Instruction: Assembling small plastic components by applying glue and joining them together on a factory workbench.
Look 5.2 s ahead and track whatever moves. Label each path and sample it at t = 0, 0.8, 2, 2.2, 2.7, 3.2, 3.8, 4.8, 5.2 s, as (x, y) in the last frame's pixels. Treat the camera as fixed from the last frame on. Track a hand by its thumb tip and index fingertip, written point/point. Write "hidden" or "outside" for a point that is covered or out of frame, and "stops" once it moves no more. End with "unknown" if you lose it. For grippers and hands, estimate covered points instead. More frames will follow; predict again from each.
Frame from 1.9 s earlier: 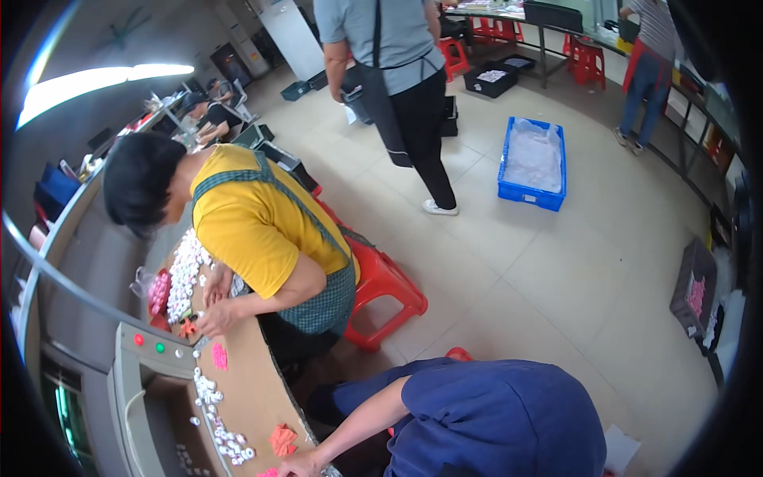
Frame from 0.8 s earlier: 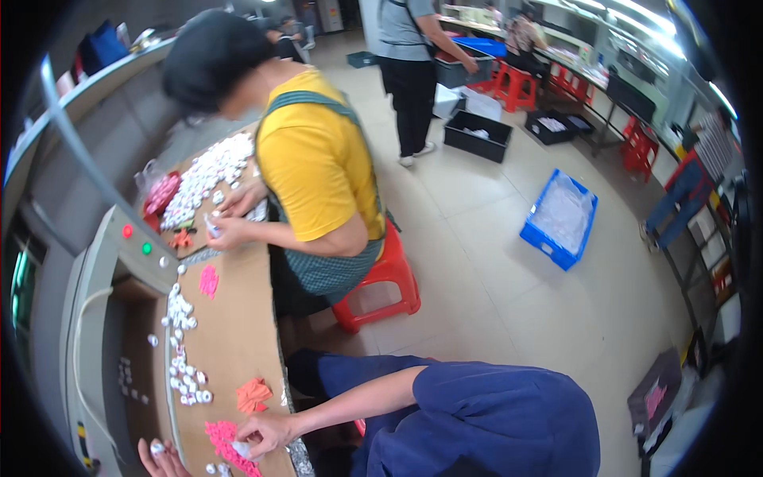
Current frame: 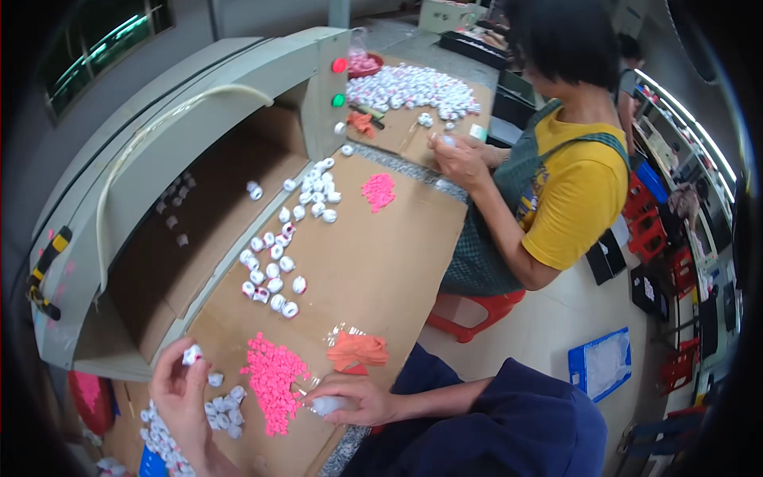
translucent glue bottle: (328, 405) (324, 388) (321, 388) (321, 389) (321, 387) hidden hidden (328, 373) (336, 364)
small white plastic shell: (192, 354) (266, 406) (271, 406) (271, 406) (272, 407) (270, 408) (269, 407) (265, 410) (263, 415)
left hand: (202, 360)/(188, 336) (275, 413)/(261, 395) (281, 413)/(264, 395) (280, 413)/(264, 395) (282, 414)/(266, 397) (280, 415)/(262, 398) (277, 415)/(261, 398) (276, 418)/(260, 401) (271, 422)/(252, 406)
right hand: (327, 414)/(310, 392) (323, 399)/(308, 377) (320, 396)/(311, 381) stops

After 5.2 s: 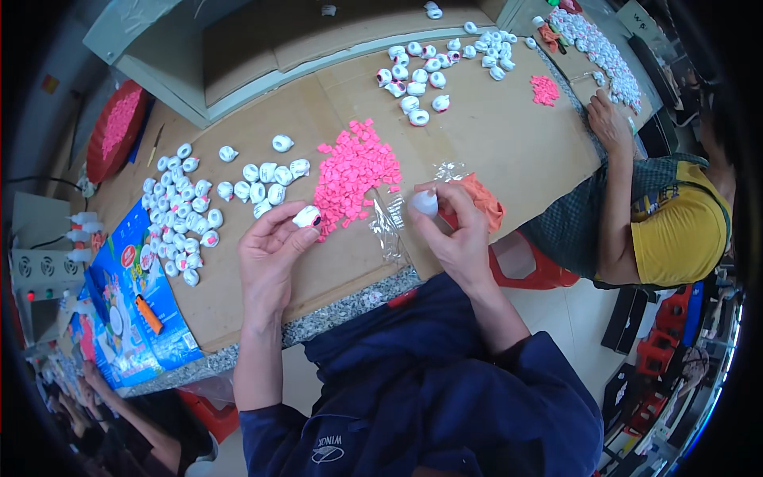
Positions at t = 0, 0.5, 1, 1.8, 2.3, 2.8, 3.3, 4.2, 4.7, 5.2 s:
translucent glue bottle: (424, 204) (421, 182) stops
small white plastic shell: (306, 217) (293, 264) (279, 256) (313, 250) (316, 250) (358, 260) (340, 283) (332, 285) (331, 287) (268, 272)
left hand: (310, 231)/(300, 202) (294, 272)/(283, 249) (270, 254)/(271, 238) (298, 238)/(297, 221) (302, 240)/(301, 220) (345, 262)/(339, 244) (345, 284)/(342, 264) (346, 283)/(340, 260) (350, 286)/(343, 262) (289, 262)/(279, 249)
right hand: (420, 212)/(425, 188) (352, 241)/(349, 230) (302, 234)/(302, 225) (308, 253)/(309, 236) (329, 262)/(337, 250) (368, 258)/(367, 245) (359, 276)/(357, 265) (367, 279)/(357, 270) (366, 277)/(358, 269) (400, 259)/(396, 249)

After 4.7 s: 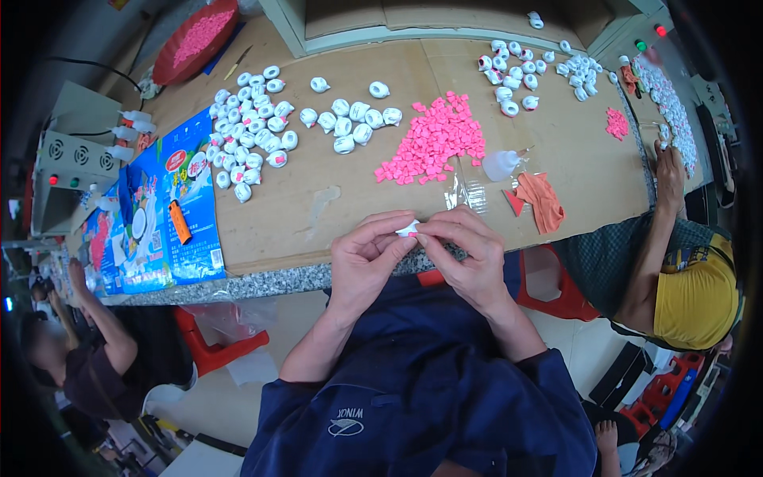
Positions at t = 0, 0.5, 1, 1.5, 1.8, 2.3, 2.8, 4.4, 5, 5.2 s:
translucent glue bottle: (501, 165) (501, 165) (504, 163) (489, 230) (479, 231) (482, 229) (482, 228) (425, 199) stops
small white plastic shell: (408, 229) (340, 202) (299, 148) stops
small white plastic shell: (343, 144) (343, 144) (371, 173) (400, 205) (402, 206) (400, 205) (400, 205) (401, 233) (426, 243) (425, 243)
left hand: (409, 243)/(410, 217) (352, 205)/(347, 188) (357, 161)/(350, 138) (391, 214)/(397, 192) (395, 215)/(400, 195) (393, 214)/(398, 193) (393, 213)/(398, 192) (391, 242)/(394, 221) (416, 252)/(426, 231) (415, 250)/(426, 231)
right hand: (429, 238)/(426, 227) (463, 231)/(462, 220) (499, 175)/(513, 152) (473, 241)/(479, 214) (466, 243)/(469, 220) (470, 240)/(472, 219) (470, 238)/(471, 219) (482, 168)/(482, 162) (443, 248)/(446, 234) (441, 248)/(442, 235)

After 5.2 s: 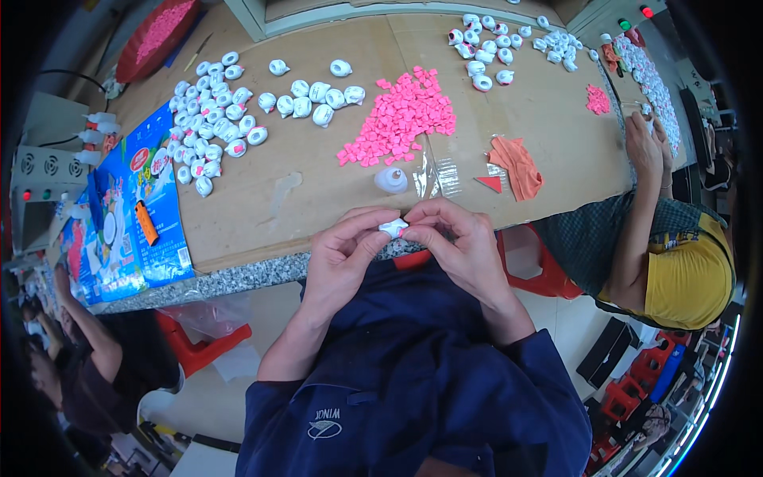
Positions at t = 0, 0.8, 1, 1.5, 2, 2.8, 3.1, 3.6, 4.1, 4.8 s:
translucent glue bottle: (391, 180) (391, 180) (391, 180) (391, 180) (393, 182) (434, 217) (434, 217) (440, 215) (441, 213) (398, 187)
small white plastic shell: (392, 228) (385, 220) (384, 222) (366, 217) (334, 185) (289, 141) stops
small white plastic shell: (323, 116) (323, 116) (323, 116) (323, 116) (333, 146) (350, 199) (352, 197) (352, 198) (353, 197) (351, 222)
tiny pink plastic piece: (402, 233) (392, 224) (390, 227) hidden hidden (297, 145) stops
left hand: (384, 235)/(394, 215) (384, 234)/(385, 207) (383, 233)/(385, 210) (362, 222)/(366, 204) (327, 124)/(326, 102) (349, 209)/(351, 184) (351, 207)/(353, 182) (350, 207)/(351, 183) (351, 209)/(352, 183) (351, 236)/(345, 207)
right hand: (411, 232)/(412, 218) (406, 229)/(403, 215) (408, 232)/(403, 218) (408, 232)/(408, 216) (392, 200)/(402, 165) (421, 230)/(426, 204) (422, 228)/(424, 203) (431, 223)/(430, 202) (430, 221)/(431, 199) (399, 203)/(403, 174)

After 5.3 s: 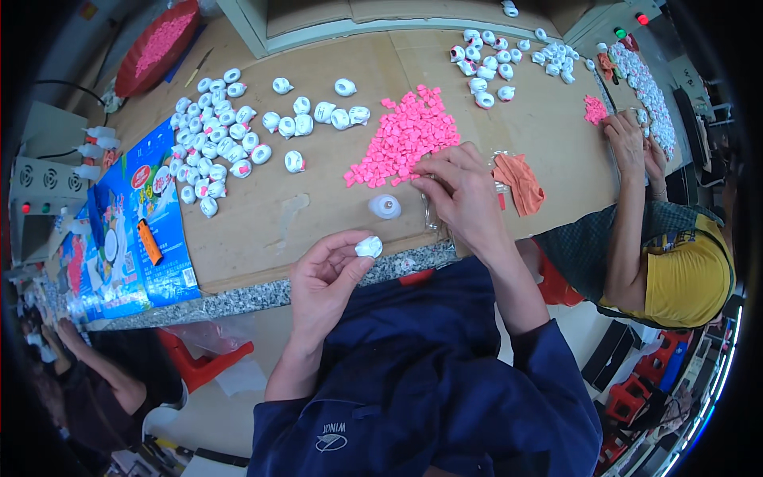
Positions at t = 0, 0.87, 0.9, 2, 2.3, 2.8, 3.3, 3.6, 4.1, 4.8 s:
translucent glue bottle: (384, 206) (384, 206) (384, 206) (384, 206) (384, 206) (399, 210) (429, 239) (424, 233) (426, 229) (425, 224)
small white plastic shell: (368, 247) (386, 254) (386, 255) (340, 227) (290, 162) (280, 155) (271, 148) stops
small white plastic shell: (286, 126) (286, 126) (286, 126) (286, 126) (286, 126) (308, 172) (334, 223) (340, 224) stops
tiny pink plastic piece: hidden (394, 256) (394, 256) (348, 229) hidden hidden hidden hidden hidden hidden
left hand: (367, 261)/(361, 234) (381, 262)/(388, 240) (382, 262)/(389, 241) (345, 233)/(343, 215) (303, 181)/(299, 160) (293, 144)/(294, 127) (347, 236)/(337, 208) (352, 237)/(342, 210) stops
right hand: (425, 183)/(425, 170) (404, 253)/(405, 243) (404, 253)/(404, 244) (403, 250)/(403, 235) (391, 222)/(402, 195) (390, 217)/(400, 192) (412, 253)/(416, 219) (409, 245)/(410, 220) (411, 239)/(412, 217) (413, 234)/(412, 212)

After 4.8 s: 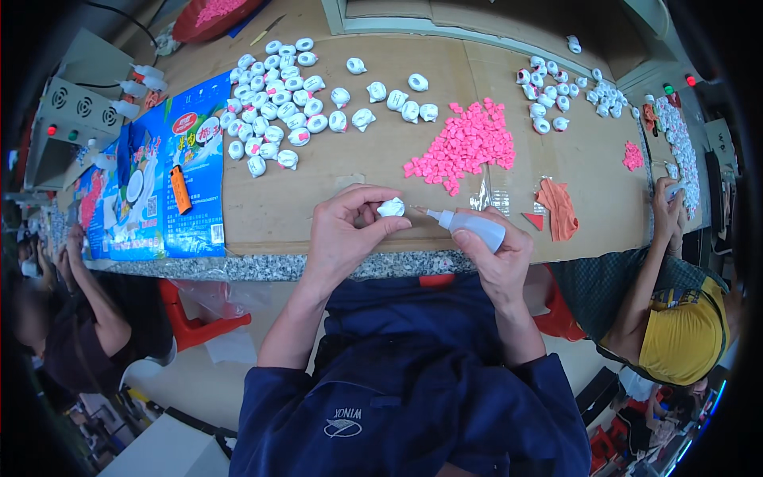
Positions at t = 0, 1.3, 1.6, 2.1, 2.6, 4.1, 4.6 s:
translucent glue bottle: (472, 228) (421, 200) (421, 200) (421, 200) (421, 200) (421, 200) (426, 197)
small white plastic shell: (391, 207) (398, 240) (406, 236) (417, 245) (416, 238) hidden hidden
left hand: (400, 224)/(396, 195) (395, 253)/(396, 225) (405, 250)/(401, 220) (414, 257)/(415, 238) (412, 250)/(414, 226) (327, 188)/(329, 179) (427, 203)/(418, 174)
right hand: (458, 235)/(460, 214) (456, 199)/(458, 190) (443, 237)/(442, 225) (436, 246)/(435, 231) (434, 246)/(432, 233) (467, 232)/(469, 226) (563, 200)/(564, 189)

